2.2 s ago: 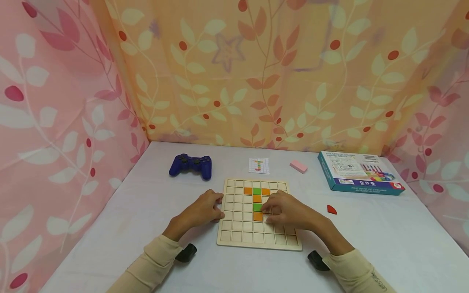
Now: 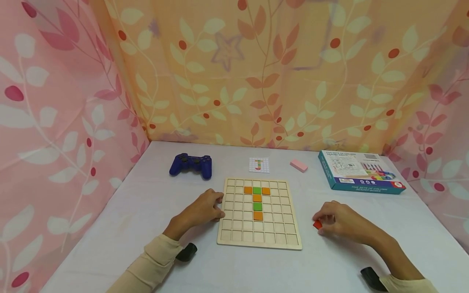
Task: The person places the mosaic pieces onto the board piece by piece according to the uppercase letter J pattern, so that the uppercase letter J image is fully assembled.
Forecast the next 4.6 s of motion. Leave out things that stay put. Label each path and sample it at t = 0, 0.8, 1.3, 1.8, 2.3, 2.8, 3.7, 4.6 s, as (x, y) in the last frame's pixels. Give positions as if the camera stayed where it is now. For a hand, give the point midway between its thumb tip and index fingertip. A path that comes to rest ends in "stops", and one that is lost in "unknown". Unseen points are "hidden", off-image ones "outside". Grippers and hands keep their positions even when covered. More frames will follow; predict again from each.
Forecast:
red quarter-circle mosaic piece: (317, 225) (305, 223) (274, 225) (261, 224) stops
red quarter-circle mosaic piece: (332, 209) (332, 209) (332, 209) (332, 209) (332, 209) (332, 209) (332, 209) (339, 217)
right hand: (314, 230) (302, 226) (271, 227) (259, 226) (257, 227) (268, 221) (321, 215) (336, 220)

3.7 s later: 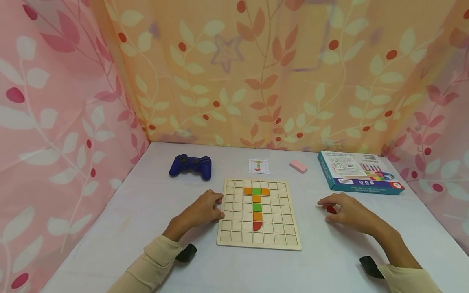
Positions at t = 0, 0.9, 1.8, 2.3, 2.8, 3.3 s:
red quarter-circle mosaic piece: (331, 210) (338, 218) (303, 217) (269, 219) (249, 223) (247, 224)
right hand: (320, 215) (335, 220) (299, 220) (266, 224) (245, 228) (243, 229)

